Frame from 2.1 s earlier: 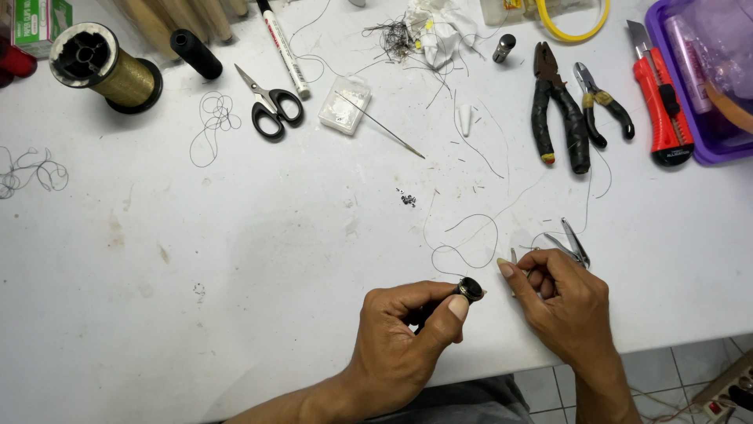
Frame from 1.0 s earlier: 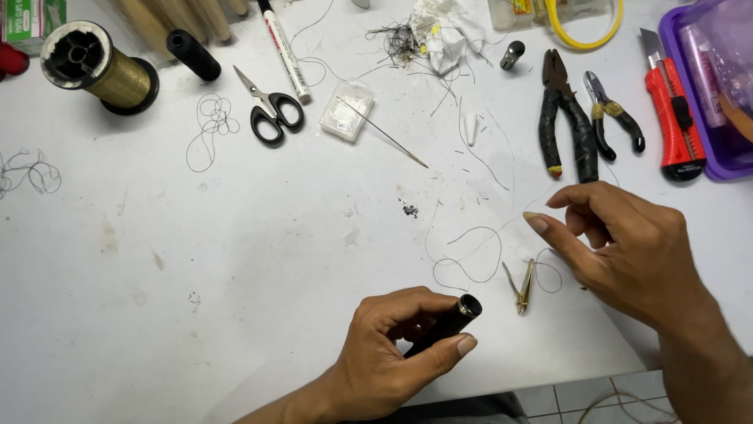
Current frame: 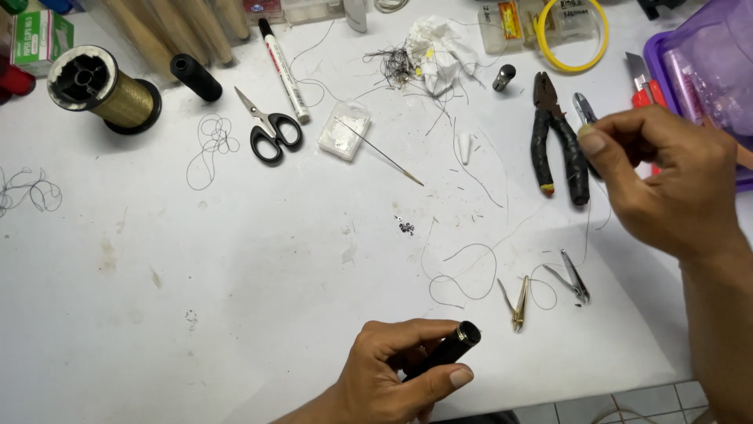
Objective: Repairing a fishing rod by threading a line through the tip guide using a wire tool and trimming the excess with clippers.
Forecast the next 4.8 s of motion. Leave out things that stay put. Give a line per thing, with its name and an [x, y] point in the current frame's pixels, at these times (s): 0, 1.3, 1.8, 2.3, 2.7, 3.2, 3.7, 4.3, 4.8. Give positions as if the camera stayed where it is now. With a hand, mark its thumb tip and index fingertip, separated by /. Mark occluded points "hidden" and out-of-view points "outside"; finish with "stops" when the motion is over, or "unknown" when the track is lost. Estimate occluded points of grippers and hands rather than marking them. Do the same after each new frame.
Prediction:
black fishing rod section: [441, 356] [471, 343] [454, 352] [435, 362] [417, 371] [408, 365] [411, 356] [417, 365] [426, 358]
left hand: [465, 371]/[471, 334] [448, 358]/[466, 346] unknown
right hand: [586, 133]/[593, 139] [337, 76]/[259, 26] [108, 99]/[78, 44] [36, 54]/[26, 38] [493, 100]/[477, 79] [540, 195]/[527, 172] [479, 268]/[457, 242] [450, 340]/[419, 300] [454, 344]/[422, 307]

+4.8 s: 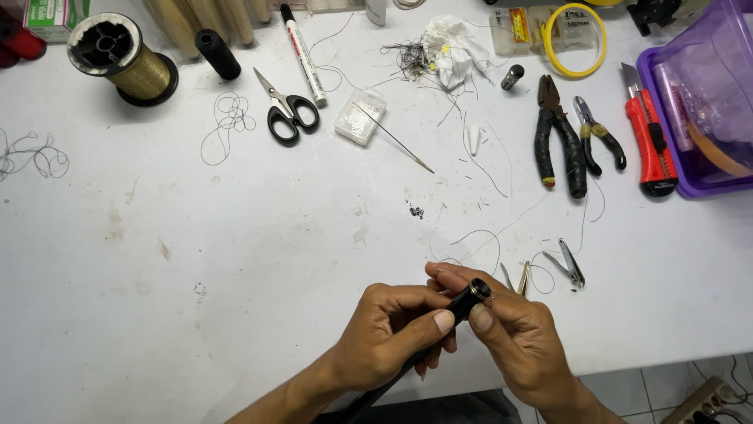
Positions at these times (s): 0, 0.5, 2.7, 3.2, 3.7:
black fishing rod section: [445, 320] [446, 321] [491, 300] [488, 299] [428, 325]
right hand: [473, 307]/[440, 275] [468, 316]/[439, 276] [463, 320]/[467, 316] [468, 315]/[460, 308] [455, 312]/[442, 298]

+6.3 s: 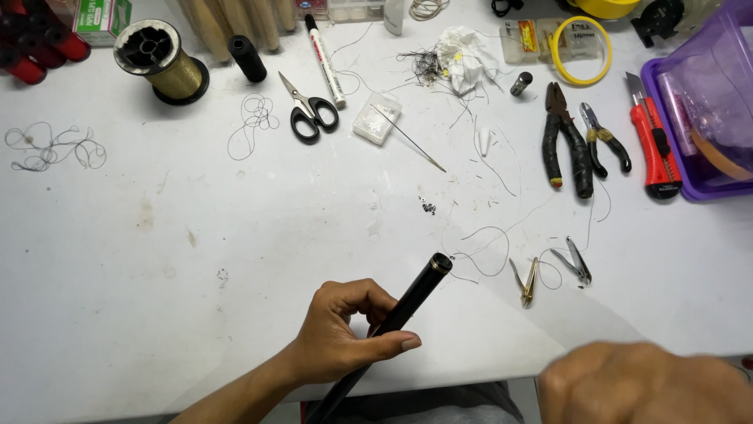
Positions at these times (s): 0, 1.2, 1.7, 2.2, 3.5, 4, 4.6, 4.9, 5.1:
black fishing rod section: [393, 323] [395, 317] [400, 314] [397, 318] [392, 307] [395, 297] stops
left hand: [415, 342]/[396, 328] [409, 331]/[416, 313] [405, 326]/[409, 318] [420, 336]/[401, 313] [410, 331]/[395, 310] [392, 314]/[395, 309] [397, 318]/[399, 309] stops
right hand: [722, 416]/outside [443, 279]/[404, 264] [442, 281]/[405, 262] [439, 281]/[427, 320] [415, 148]/[426, 143] [424, 138]/[430, 142] stops

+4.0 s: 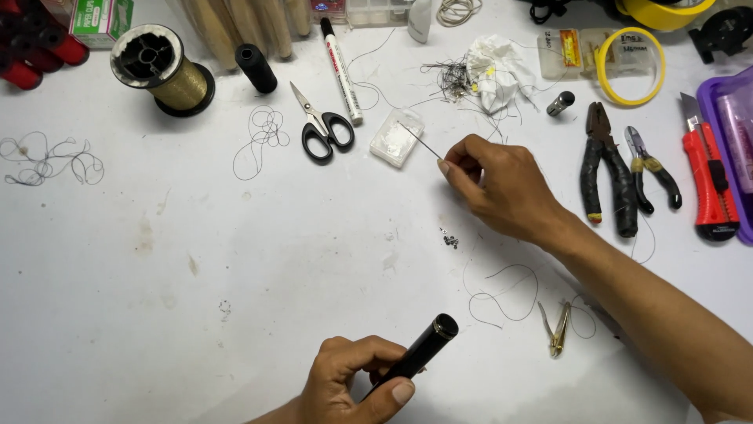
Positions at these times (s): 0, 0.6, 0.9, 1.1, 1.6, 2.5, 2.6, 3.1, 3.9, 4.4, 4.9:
black fishing rod section: [412, 360] [414, 361] [414, 362] [415, 363] [424, 368] stops
thin metal wire tool: [439, 157] [441, 155] [441, 155] [442, 156] [562, 273] [537, 378] [538, 378] [572, 272] [440, 155] [444, 159] [590, 356]
left hand: [408, 384]/[411, 372] [413, 384]/[414, 369] [415, 383]/[414, 369] [415, 384]/[415, 368] [434, 396]/[422, 365] [440, 396]/[427, 374] stops
right hand: [447, 166]/[454, 169] [449, 162]/[456, 168] [448, 163]/[455, 168] [447, 163]/[454, 168] [582, 290]/[583, 282] [542, 381]/[559, 381] [542, 381]/[558, 380] [577, 273]/[591, 278] [445, 157]/[454, 163] [450, 161]/[459, 167] [607, 367]/[614, 348]

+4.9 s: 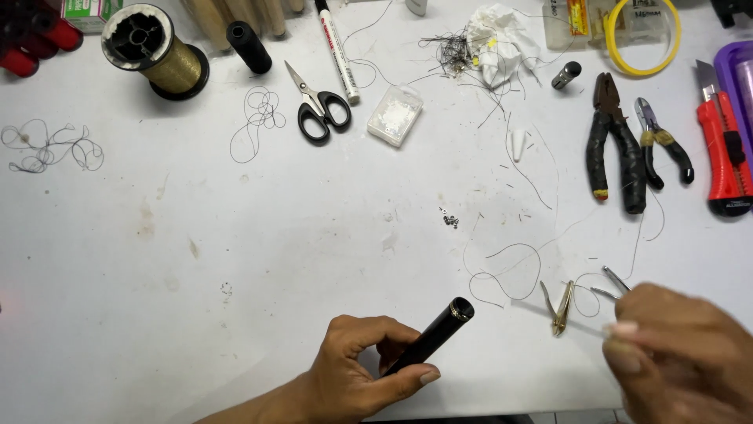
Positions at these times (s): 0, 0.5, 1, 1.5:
thin metal wire tool: [588, 329] [535, 359] [536, 359] [553, 204]
right hand: [608, 342]/[616, 322] [544, 357]/[560, 360] [542, 359]/[558, 361] [559, 218]/[565, 221]

